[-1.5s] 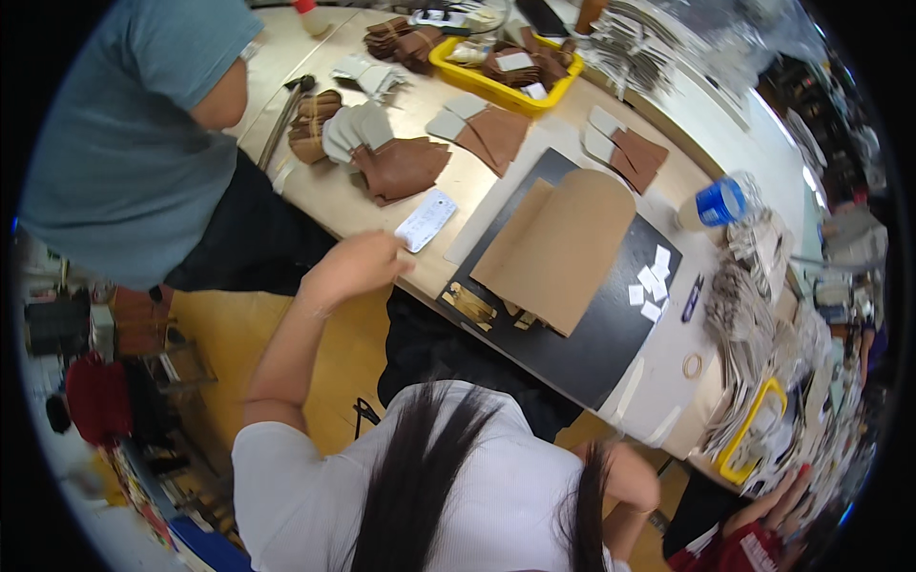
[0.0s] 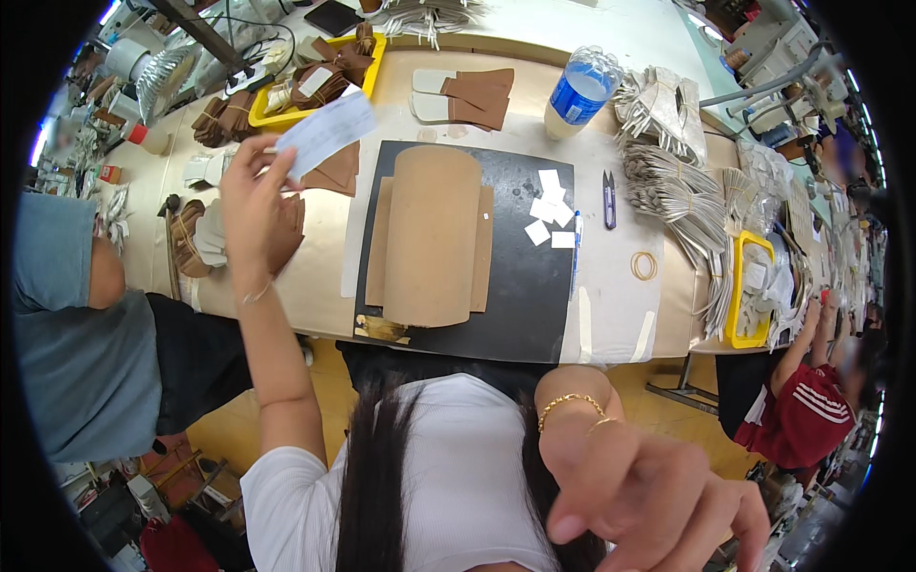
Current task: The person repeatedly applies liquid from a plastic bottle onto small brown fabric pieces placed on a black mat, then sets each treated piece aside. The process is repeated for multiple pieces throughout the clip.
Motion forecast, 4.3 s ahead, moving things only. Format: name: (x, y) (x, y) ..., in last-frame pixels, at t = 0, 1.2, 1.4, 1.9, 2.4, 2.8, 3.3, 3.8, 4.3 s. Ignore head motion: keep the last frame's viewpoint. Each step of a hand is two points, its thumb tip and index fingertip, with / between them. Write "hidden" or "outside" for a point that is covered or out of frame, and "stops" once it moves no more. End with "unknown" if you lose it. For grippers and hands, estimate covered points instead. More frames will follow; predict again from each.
white paper label: (326, 133) (514, 152) (514, 155) (533, 144) (549, 141) (559, 144) stops
plastic bottle with blue label: (580, 94) (564, 88) (580, 96) (643, 94) (651, 115) (671, 132) (643, 113) (625, 107) (624, 106)
left hand: (292, 150)/(285, 141) (483, 143)/(487, 137) (485, 147)/(485, 140) (509, 135)/(507, 134) (525, 126)/(519, 123) (547, 179)/(565, 148) (551, 185)/(565, 150) stops
right hand: (704, 558)/(766, 571) (528, 106)/(561, 96) (550, 116)/(580, 107) (633, 86)/(635, 86) (617, 111)/(639, 112) (638, 127)/(661, 124) (608, 115)/(628, 115) (588, 112)/(628, 112) (588, 113)/(636, 110)

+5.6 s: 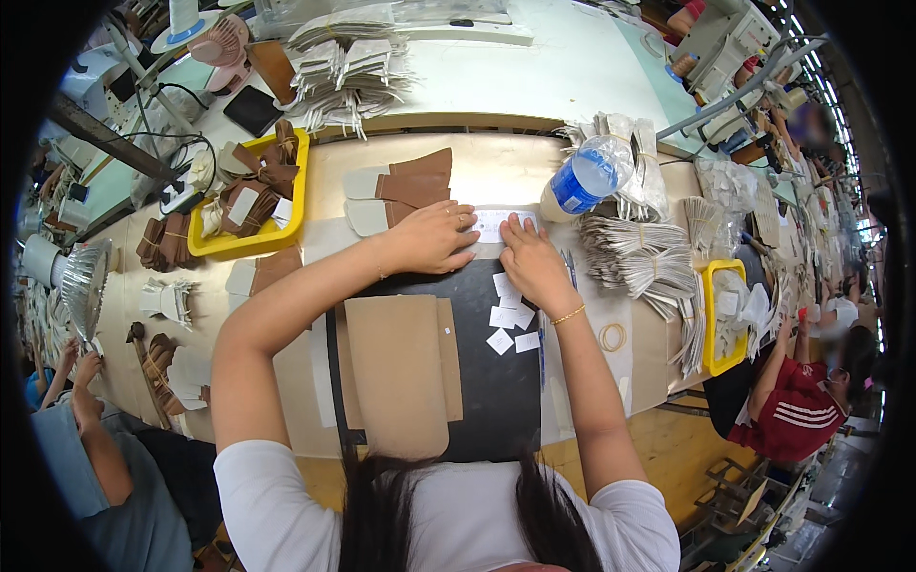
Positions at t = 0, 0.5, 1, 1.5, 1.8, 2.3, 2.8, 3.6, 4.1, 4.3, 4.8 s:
stack of tan cardboard sheets: (399, 373) (399, 373) (399, 373) (399, 373) (399, 373) (399, 373) (399, 373) (402, 383) (447, 374) (572, 350) (659, 327)
left hand: (469, 256)/(474, 235) (467, 256)/(472, 235) (458, 243)/(470, 237) (445, 301)/(454, 253) (444, 269)/(442, 220) (451, 267)/(441, 211) (470, 301)/(457, 275) (212, 421)/(221, 415) (196, 365)/(210, 361) (200, 366)/(209, 360) (222, 368)/(233, 358)
right hand: (508, 251)/(508, 225) (509, 249)/(500, 223) (518, 239)/(500, 225) (509, 228)/(494, 222) (513, 217)/(501, 213) outside unknown

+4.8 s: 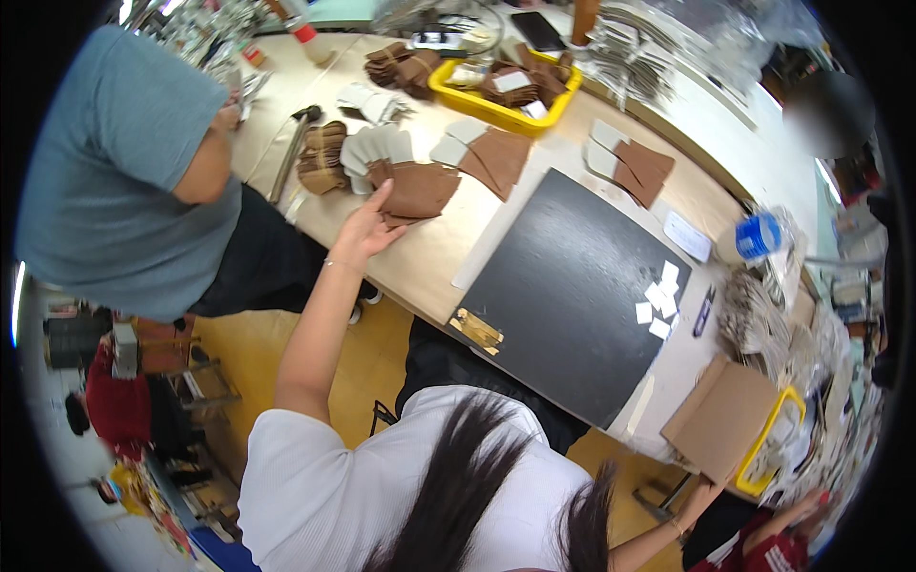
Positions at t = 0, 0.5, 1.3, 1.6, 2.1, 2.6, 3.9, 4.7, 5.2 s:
plastic bottle with blue label: (754, 237) (754, 237) (754, 237) (758, 236) (766, 275) (702, 315) (661, 288) (672, 314) (707, 324)
brown fabric piece with grey tip: hidden hidden hidden (399, 198) (419, 199) (571, 294) stops
left hand: (389, 182)/(397, 187) (387, 214)/(376, 208) (385, 211)/(360, 198) (385, 211)/(371, 206) (414, 208)/(415, 194) (561, 298)/(550, 292) (565, 298)/(548, 293) (559, 302)/(544, 290) (556, 293)/(561, 278)
right hand: (713, 466)/(737, 456) (722, 435)/(759, 410) (737, 262)/(781, 301) (733, 233)/(778, 266) (744, 251)/(767, 265) (666, 326)/(704, 291) (618, 295)/(656, 269) (626, 314)/(671, 289) (704, 349)/(694, 303)

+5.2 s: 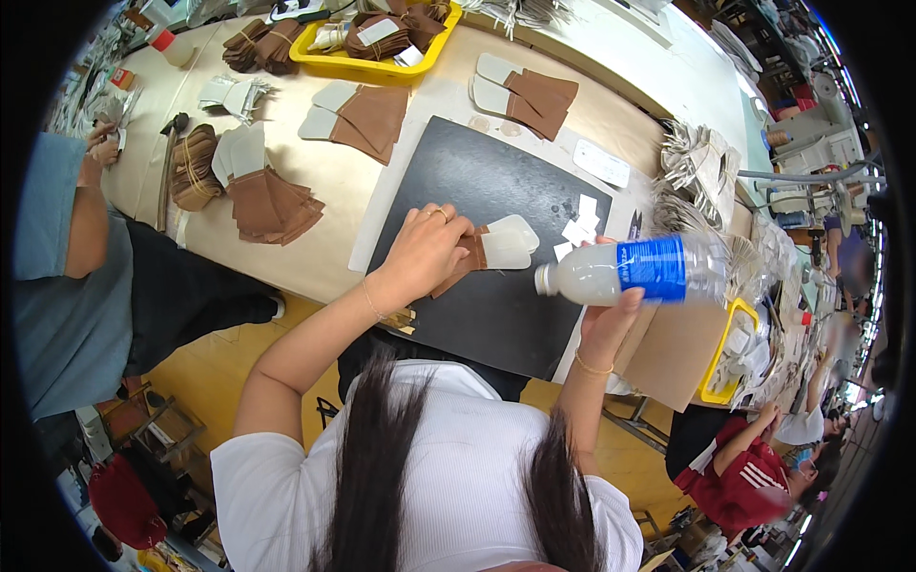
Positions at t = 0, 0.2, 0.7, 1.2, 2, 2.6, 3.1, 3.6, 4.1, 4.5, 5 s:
plastic bottle with blue label: (641, 270) (612, 246) (602, 235) (596, 238) (637, 270) (590, 252) (592, 239) (518, 237) (508, 219) (614, 272) (619, 227)
brown fabric piece with grey tip: (478, 250) (478, 250) (479, 258) (477, 263) (530, 95) stops
left hand: (464, 252)/(466, 235) (465, 249)/(463, 233) (470, 252)/(469, 238) (462, 263)/(458, 253) (526, 103)/(506, 92) (470, 280)/(479, 256) (470, 289)/(481, 267) (474, 289)/(480, 268) (478, 270)/(479, 255) (474, 256)/(470, 227) (464, 256)/(456, 248)
right hand: (640, 293)/(621, 239) (659, 257)/(592, 226) (639, 241)/(580, 218) (631, 248)/(576, 219) (670, 287)/(621, 247) (537, 263)/(581, 217) (522, 249)/(556, 216) (490, 246)/(526, 206) (506, 222)/(541, 183) (649, 284)/(595, 243) (650, 238)/(599, 204)

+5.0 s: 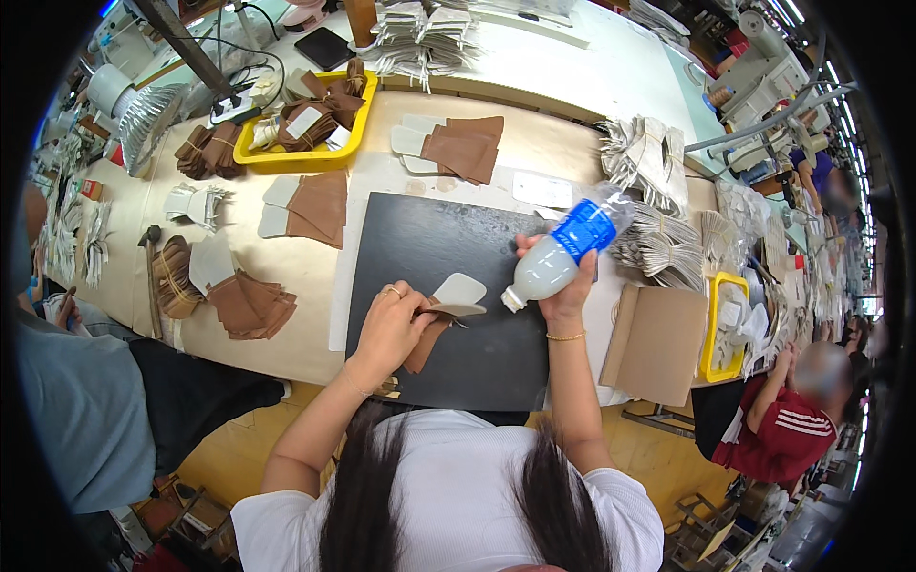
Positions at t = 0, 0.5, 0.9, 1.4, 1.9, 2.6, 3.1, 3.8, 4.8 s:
plastic bottle with blue label: (570, 249) (657, 273) (653, 290) (651, 287) (493, 302) (465, 315) (427, 282) (494, 242) (623, 302)
brown fabric piece with grey tip: (441, 309) (436, 320) (472, 141) (455, 126) (455, 126) (455, 126) (455, 126) (455, 126) hidden
brown fabric piece with grey tip: (434, 330) (434, 330) (434, 330) (434, 330) (437, 313) hidden hidden (445, 328) (456, 134)
left hand: (430, 316)/(421, 310) (432, 323)/(429, 313) (471, 148)/(458, 141) (443, 246)/(435, 229) (453, 359)/(455, 334) (451, 357)/(454, 335) (444, 356)/(452, 336) (420, 324)/(410, 303) (441, 136)/(420, 134)
right hand: (602, 252)/(546, 232) (680, 294)/(642, 245) (678, 311)/(645, 264) (664, 309)/(630, 260) (475, 296)/(483, 262) (447, 310)/(459, 267) (436, 297)/(452, 245) (478, 276)/(528, 226) (586, 314)/(618, 272)

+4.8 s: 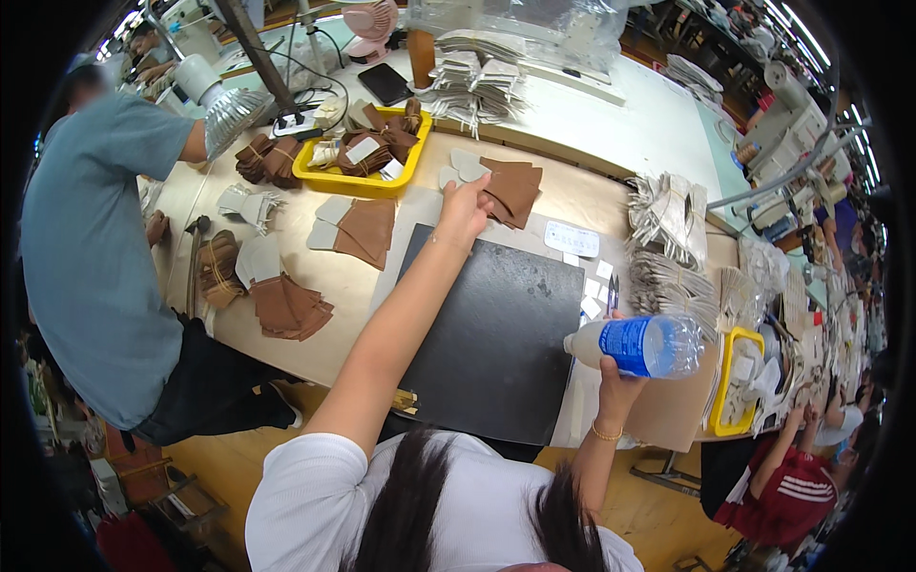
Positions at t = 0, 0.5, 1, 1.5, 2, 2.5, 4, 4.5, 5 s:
plastic bottle with blue label: (634, 345) (612, 319) (614, 330) (578, 337) (556, 304) (533, 311) (632, 305) (603, 303) (613, 318)
brown fabric piece with grey tip: hidden (277, 286) (278, 289) (451, 341) (456, 346) (452, 346) (479, 204) stops
brown fabric piece with grey tip: hidden hidden hidden hidden hidden hidden (265, 291) (279, 289) (310, 282)
left hand: (484, 180)/(466, 177) (278, 269)/(258, 262) (274, 280)/(267, 279) (452, 332)/(448, 316) (451, 334)/(447, 325) (456, 334)/(447, 326) (372, 247)/(330, 219) (272, 286)/(257, 288) (321, 288)/(323, 285)
right hand: (599, 352)/(633, 318) (581, 338)/(610, 292) (577, 347)/(615, 301) (533, 356)/(569, 304) (505, 327)/(524, 300) (483, 335)/(507, 294) (599, 313)/(624, 280) (566, 320)/(597, 275) (571, 330)/(618, 285)

